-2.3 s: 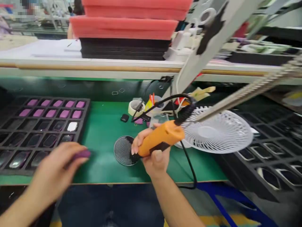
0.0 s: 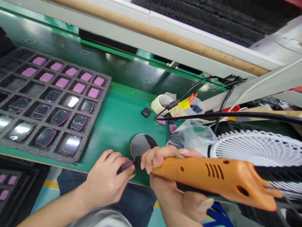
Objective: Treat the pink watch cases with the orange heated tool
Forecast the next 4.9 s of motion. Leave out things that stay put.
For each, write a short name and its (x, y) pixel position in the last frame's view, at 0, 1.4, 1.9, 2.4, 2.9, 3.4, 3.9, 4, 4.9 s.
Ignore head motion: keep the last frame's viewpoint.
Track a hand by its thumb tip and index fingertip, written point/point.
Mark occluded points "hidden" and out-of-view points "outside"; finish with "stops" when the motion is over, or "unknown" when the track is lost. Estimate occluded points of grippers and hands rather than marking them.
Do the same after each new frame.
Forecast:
orange corded hand tool: (208, 178) (205, 162) (200, 161) (202, 162) (221, 174) (205, 181) (198, 177) (195, 176) (205, 159)
right hand: (222, 215)/(182, 153) (211, 181)/(185, 145) (213, 183)/(183, 145) (212, 183)/(183, 145) (242, 199)/(193, 150) (227, 217)/(179, 156) (210, 210)/(173, 155) (212, 212)/(171, 154) (220, 177)/(186, 145)

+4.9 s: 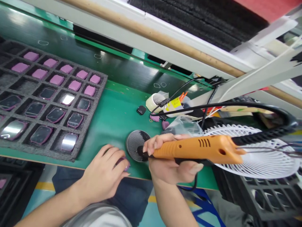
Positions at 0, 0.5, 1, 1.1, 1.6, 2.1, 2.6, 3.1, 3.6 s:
orange corded hand tool: (193, 149) (194, 153) (205, 172) (204, 171) (206, 178) (198, 179) (197, 180) (199, 170) (191, 169)
left hand: (125, 169)/(127, 165) (124, 166)/(129, 163) (125, 167)/(129, 165) (124, 167)/(129, 165) (128, 167)/(127, 162) (125, 159)/(127, 160) (126, 160)/(127, 160) (127, 163)/(129, 163) (126, 167)/(130, 165)
right hand: (204, 162)/(177, 138) (210, 170)/(178, 140) (231, 199)/(178, 152) (230, 199)/(177, 152) (254, 209)/(185, 155) (227, 211)/(183, 161) (225, 208)/(182, 160) (237, 206)/(175, 152) (224, 199)/(169, 153)

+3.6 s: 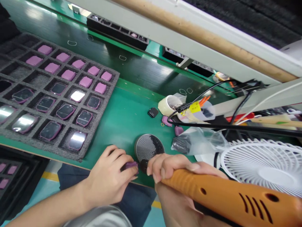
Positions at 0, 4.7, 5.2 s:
round black perforated dish: (149, 151) hidden (133, 141)

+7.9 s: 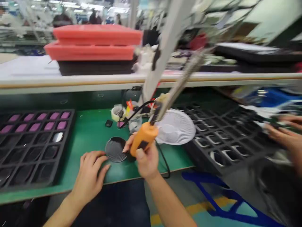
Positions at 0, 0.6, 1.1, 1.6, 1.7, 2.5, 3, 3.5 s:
orange corded hand tool: hidden (128, 140) (128, 142) (131, 143) (127, 142) (115, 144) (111, 144) (109, 149)
left hand: (105, 167)/(107, 163) (101, 174)/(103, 169) (103, 173)/(103, 167) (104, 176)/(103, 168) (101, 176)/(104, 168) (104, 177)/(109, 171) (106, 178)/(108, 171) (108, 177)/(108, 171)

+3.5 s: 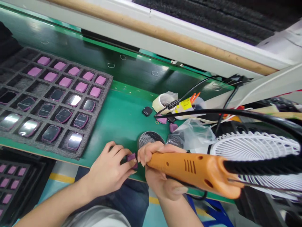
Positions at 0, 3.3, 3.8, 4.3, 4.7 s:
orange corded hand tool: (189, 170) (196, 154) (207, 165) (246, 185) (293, 193)
pink watch case: (132, 160) hidden hidden (119, 148) (120, 146)
right hand: (191, 200)/(163, 151) (208, 177)/(172, 144) (215, 180)/(185, 158) (267, 206)/(214, 166) outside/(243, 164)

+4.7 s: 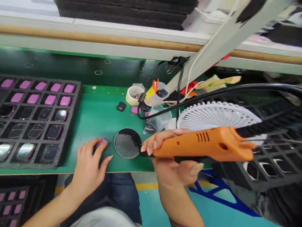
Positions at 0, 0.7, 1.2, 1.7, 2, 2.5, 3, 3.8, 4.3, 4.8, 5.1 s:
orange corded hand tool: (198, 144) (179, 146) (171, 148) (170, 148) (172, 155) (155, 157) (151, 157) (164, 153) (167, 148) (169, 149) (167, 155)
pink watch case: (101, 144) (114, 151) (107, 151) (111, 155) (116, 159) (116, 159) (116, 160) (115, 161) (116, 160) (117, 160) (121, 159)
left hand: (107, 153)/(108, 143) (114, 152)/(124, 152) (107, 158)/(112, 153) (112, 160)/(115, 157) (117, 164)/(122, 159) (119, 164)/(123, 160) (120, 162)/(123, 160) (121, 164)/(122, 159) (121, 167)/(123, 159) (121, 166)/(123, 159) (117, 170)/(124, 159)
right hand: (204, 166)/(176, 132) (179, 160)/(159, 136) (174, 161)/(155, 138) (171, 161)/(153, 139) (175, 170)/(154, 143) (161, 175)/(139, 145) (163, 172)/(136, 145) (178, 173)/(145, 137) (177, 168)/(152, 138) (183, 164)/(150, 139) (187, 171)/(156, 142)

